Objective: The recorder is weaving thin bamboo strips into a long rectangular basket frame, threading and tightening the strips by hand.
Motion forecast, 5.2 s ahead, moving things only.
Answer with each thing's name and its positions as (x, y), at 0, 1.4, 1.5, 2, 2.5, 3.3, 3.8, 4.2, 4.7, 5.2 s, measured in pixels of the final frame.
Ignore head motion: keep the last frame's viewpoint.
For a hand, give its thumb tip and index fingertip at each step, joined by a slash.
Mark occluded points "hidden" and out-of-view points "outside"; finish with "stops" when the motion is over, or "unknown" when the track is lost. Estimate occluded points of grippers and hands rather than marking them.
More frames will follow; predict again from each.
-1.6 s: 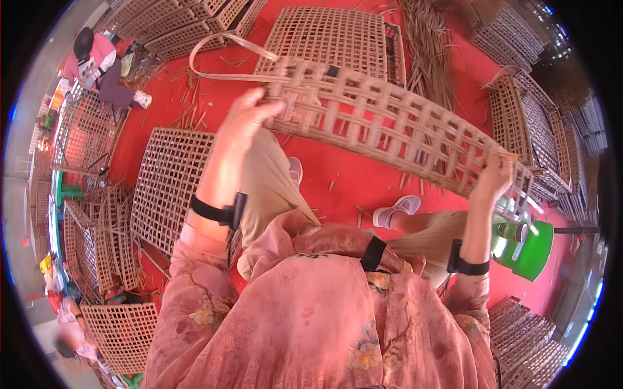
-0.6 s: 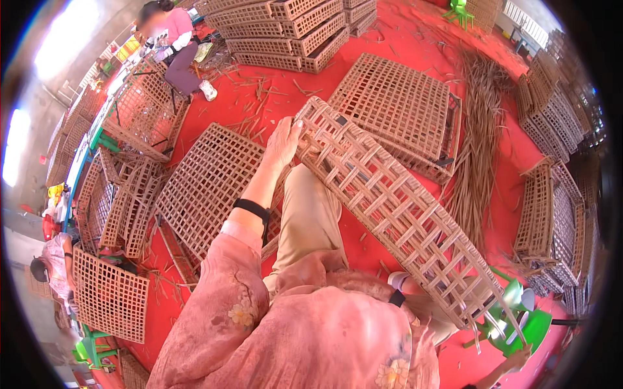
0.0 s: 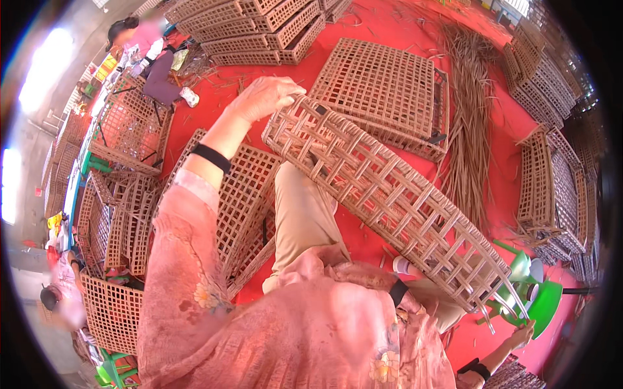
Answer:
long rectangular woven basket frame: (387, 194) (390, 195) (393, 197) (398, 198) (401, 200) (411, 204) (422, 213) (427, 217) (434, 221) (437, 231)
long thin bamboo strip: (514, 297) (511, 288) (511, 288) (513, 287) (514, 289) (515, 290) (517, 295) (522, 284) (520, 289) (549, 323)
left hand: (289, 102)/(303, 90) (342, 139)/(356, 123) (343, 136)/(358, 123) (360, 147)/(375, 129) (365, 145)/(380, 134) (392, 160)/(401, 149) (413, 182)/(427, 170) (430, 203)/(445, 189) (442, 205)/(452, 194) (507, 248)/(510, 233)
right hand: (536, 320)/(529, 320) (533, 320)/(527, 319) (532, 320)/(526, 319) (535, 322)/(528, 321) (534, 325)/(528, 322) (532, 324)/(527, 322) (529, 329)/(525, 325) (550, 332)/(546, 328) (542, 334)/(539, 328) unknown

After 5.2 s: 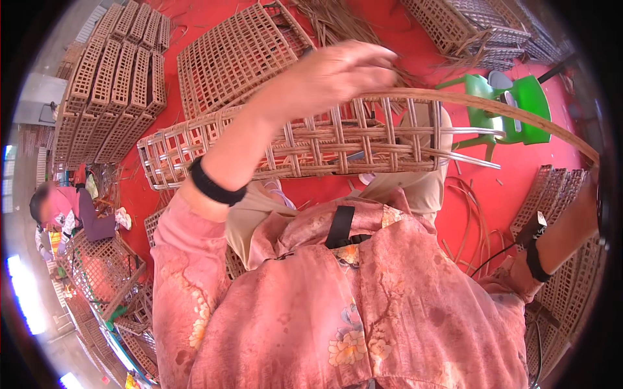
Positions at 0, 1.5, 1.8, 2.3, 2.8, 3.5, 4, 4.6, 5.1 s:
long rectangular woven basket frame: (297, 138) (288, 133) (290, 131) (295, 129) (303, 127) (301, 128) (303, 126) (296, 131) (294, 133)
long thin bamboo strip: (496, 107) (348, 102) (353, 104) (414, 107) (401, 110) (454, 118) (458, 119) (467, 121) (467, 121)
left hand: (386, 81)/(388, 65) (328, 112)/(339, 101) (344, 110)/(349, 94) (396, 116)/(399, 99) (383, 115)/(381, 109) (313, 120)/(318, 101) (339, 109)/(343, 100) (341, 104)/(342, 90) (343, 102)/(337, 95)

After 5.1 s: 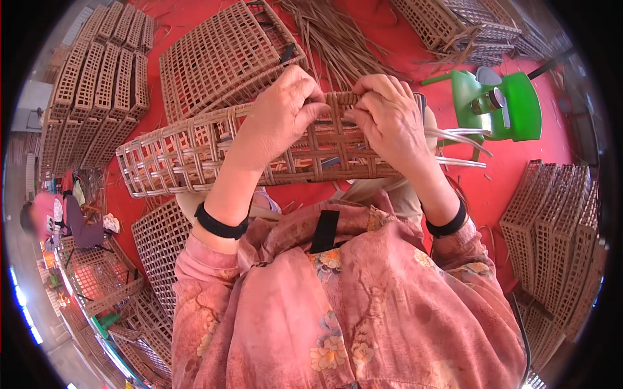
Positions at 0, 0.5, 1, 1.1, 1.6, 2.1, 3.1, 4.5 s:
long rectangular woven basket frame: (273, 143) (272, 142) (279, 138) (280, 138) (281, 138) (288, 136) (296, 136) (227, 139)
long thin bamboo strip: (456, 136) (456, 136) (415, 120) (412, 122) (399, 119) (412, 119) (410, 98) hidden
left hand: (324, 108)/(317, 100) (306, 86)/(302, 85) (293, 108)/(295, 95) (294, 106)/(295, 96) (315, 109)/(321, 95) (319, 109)/(332, 90) (371, 104)/(368, 92) (124, 164)/(129, 156)
right hand: (352, 111)/(363, 106) (387, 99)/(398, 92) (436, 132)/(442, 138) (426, 134)/(436, 128) (416, 132)/(431, 126) (428, 129)/(435, 123) (431, 99)/(430, 100) (418, 71)/(413, 78)

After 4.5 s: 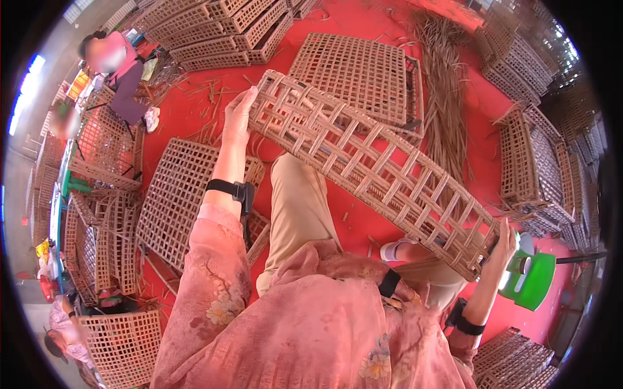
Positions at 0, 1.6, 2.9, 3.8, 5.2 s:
long rectangular woven basket frame: (375, 165) (269, 90) (443, 167) (418, 184) (416, 189)
bundle of thin bamboo strips: hidden hidden (483, 199) (483, 199) (404, 116)
left hand: (250, 90)/(255, 89) (425, 181)/(422, 173) (398, 169)/(390, 136) (303, 154)/(295, 132) (315, 26)/(312, 21)
right hand: (506, 219)/(498, 221) (249, 89)/(254, 26) (524, 232)/(520, 216) (491, 258)/(488, 245) (433, 328)/(430, 320)

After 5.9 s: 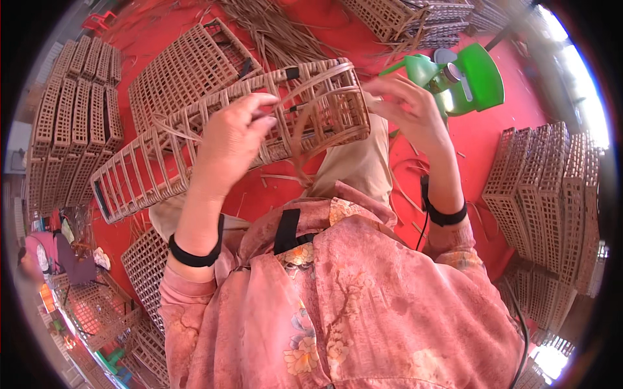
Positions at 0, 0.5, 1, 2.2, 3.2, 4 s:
bundle of thin bamboo strips: (302, 92) (327, 122) (330, 130) (334, 70) (370, 133) (368, 131)
left hand: (268, 120)/(274, 101) (329, 139)/(313, 104) (330, 145)/(320, 143) (205, 106)/(200, 137) (315, 136)/(314, 157) (340, 127)/(336, 151)
right hand: (370, 102)/(366, 89) (337, 130)/(346, 122) (337, 134)/(345, 131) (491, 51)/(477, 76) (417, 148)/(413, 126) (394, 133)/(374, 146)

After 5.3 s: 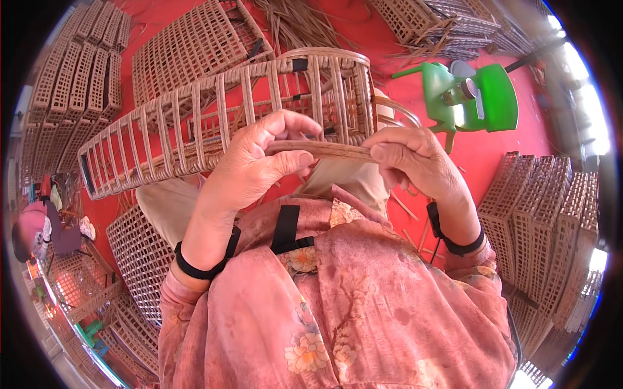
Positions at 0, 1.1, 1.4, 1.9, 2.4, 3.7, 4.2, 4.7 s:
long rectangular woven basket frame: (229, 119) (229, 119) (229, 119) (229, 119) (229, 119) (229, 119) (241, 110) (224, 120)
bundle of thin bamboo strips: (331, 150) (340, 165) (341, 157) (347, 165) (360, 162) (344, 123) (342, 120) (319, 114)
left hand: (316, 157)/(315, 131) (306, 153)/(304, 148) (305, 156)/(302, 153) (321, 159)/(321, 148) (335, 154)/(340, 141) (295, 123)/(299, 114) (288, 123)/(293, 112) (263, 122)/(265, 99)
right hand: (374, 149)/(363, 154) (371, 185)/(364, 169) (371, 176)/(365, 164) (374, 176)/(371, 167) (378, 175)/(382, 170) (387, 153)/(393, 150) (380, 151)/(384, 147) (376, 121)/(375, 117)

